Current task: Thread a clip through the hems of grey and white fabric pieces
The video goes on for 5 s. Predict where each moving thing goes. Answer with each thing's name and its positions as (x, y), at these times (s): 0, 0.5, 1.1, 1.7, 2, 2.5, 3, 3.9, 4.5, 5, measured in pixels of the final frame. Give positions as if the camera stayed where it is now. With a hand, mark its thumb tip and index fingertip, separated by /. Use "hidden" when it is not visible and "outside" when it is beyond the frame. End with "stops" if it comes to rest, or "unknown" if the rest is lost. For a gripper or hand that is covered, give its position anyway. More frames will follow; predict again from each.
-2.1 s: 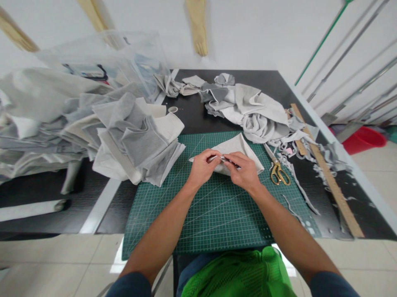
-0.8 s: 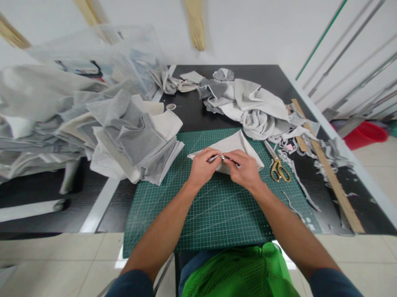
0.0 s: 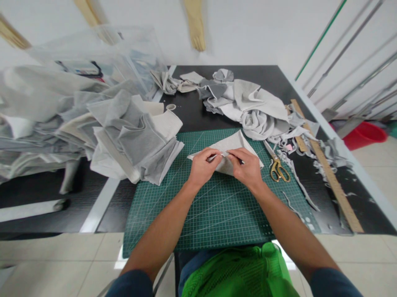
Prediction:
light grey fabric piece: (230, 152) (230, 151) (230, 151) (230, 152) (230, 151) (231, 151) (231, 151) (220, 152) (206, 154) (206, 161)
left hand: (220, 156)/(221, 156) (219, 157)/(221, 157) (219, 157)/(221, 156) (220, 157)/(221, 156) (218, 156)/(220, 155) (219, 156)/(221, 155) (220, 157)/(222, 155) (199, 150)/(198, 141) (215, 166)/(226, 150) (209, 156)/(210, 161)
right hand: (230, 156)/(225, 154) (226, 159)/(222, 155) (227, 159)/(221, 156) (230, 156)/(225, 154) (228, 158)/(225, 155) (226, 161)/(220, 157) (226, 160)/(220, 158) (228, 166)/(227, 155) stops

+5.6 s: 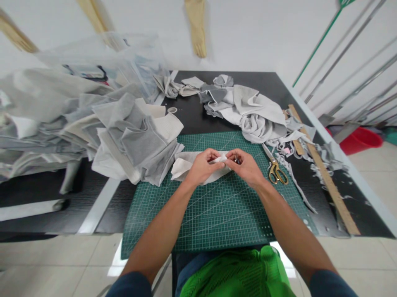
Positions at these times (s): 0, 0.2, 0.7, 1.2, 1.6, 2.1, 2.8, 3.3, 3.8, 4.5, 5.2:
small black metal-tipped tool: (238, 160) (237, 158) (235, 157) (232, 161) (231, 162) (229, 161) (232, 160) (229, 162) (228, 163) (229, 163) (237, 160)
left hand: (225, 165)/(221, 158) (224, 163)/(224, 157) (221, 157)/(222, 157) (220, 156)/(219, 155) (221, 157)/(222, 156) (222, 157)/(222, 157) (221, 158)/(222, 158) (219, 159)/(222, 157) (219, 160)/(221, 158) (219, 159)/(221, 158) (221, 158)/(217, 154)
right hand: (225, 162)/(226, 158) (225, 162)/(226, 157) (228, 159)/(226, 147) (225, 161)/(221, 151) (225, 162)/(219, 152) (225, 161)/(218, 153) (227, 158)/(221, 154) (226, 162)/(219, 155) (226, 161)/(219, 155) (226, 160)/(218, 157) (225, 159)/(226, 161)

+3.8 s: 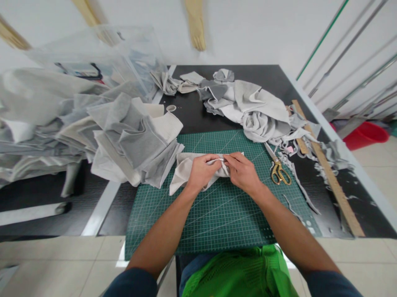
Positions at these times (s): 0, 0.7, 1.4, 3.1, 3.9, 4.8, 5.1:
light grey fabric piece: (205, 170) (206, 170) (204, 170) (213, 174) (210, 184) (199, 185) (198, 187)
small black metal-tipped tool: (230, 165) (231, 165) (239, 162) (250, 155) (235, 165) (221, 167) (216, 168)
left hand: (220, 162)/(223, 161) (220, 161)/(222, 160) (223, 160)/(218, 156) (232, 166)/(238, 162) (217, 158)/(218, 159) (190, 172)/(186, 164) (186, 179)/(187, 164)
right hand: (228, 164)/(220, 157) (228, 163)/(219, 159) (226, 161)/(228, 163) (240, 155)/(241, 160) (226, 168)/(219, 166) (215, 173)/(217, 169) (212, 175)/(214, 176)

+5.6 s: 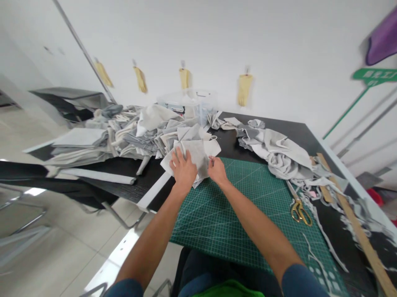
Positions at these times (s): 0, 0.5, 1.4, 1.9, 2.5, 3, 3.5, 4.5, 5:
dark grey fabric piece with white hem: (247, 132) (247, 132) (246, 133) (247, 133) (252, 165) (250, 175) (253, 172) (246, 194) (248, 194)
left hand: (193, 166)/(190, 152) (202, 169)/(199, 164) (249, 148)/(250, 140) (253, 153)/(256, 146) (253, 184)/(262, 175) (236, 182)/(244, 179) (241, 164)/(239, 170) (233, 177)/(236, 170) (239, 166)/(239, 172)

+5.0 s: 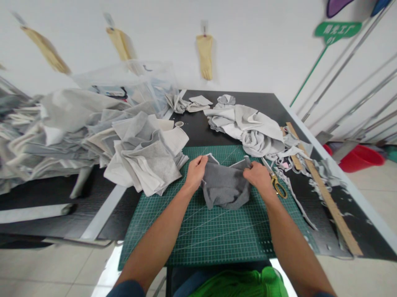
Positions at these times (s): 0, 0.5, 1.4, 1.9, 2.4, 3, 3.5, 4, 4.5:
left hand: (208, 157)/(210, 164) (218, 163)/(218, 163) (223, 168)/(223, 170) stops
right hand: (248, 171)/(249, 169) (228, 168)/(226, 162) (229, 166)/(228, 169) (231, 169)/(228, 164) (232, 164)/(227, 164) (228, 169)/(227, 157) (225, 171)/(224, 159) (223, 172)/(221, 162) (225, 171)/(221, 164)

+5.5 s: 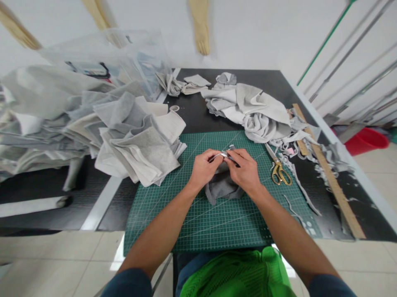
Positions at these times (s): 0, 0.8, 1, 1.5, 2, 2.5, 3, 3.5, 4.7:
left hand: (222, 157)/(225, 156) (222, 156)/(224, 157) (222, 157)/(225, 157) (222, 156)/(224, 158) (222, 157)/(224, 158) (218, 151)/(218, 155) (222, 155)/(221, 156) (222, 156)/(222, 155) (218, 150)/(216, 152)
right hand: (228, 159)/(223, 152) (227, 159)/(225, 154) (227, 160)/(224, 155) (229, 158)/(227, 154) (229, 158)/(225, 155) (226, 162)/(228, 151) (228, 160)/(228, 149) (227, 160)/(224, 154) (231, 160)/(233, 147)

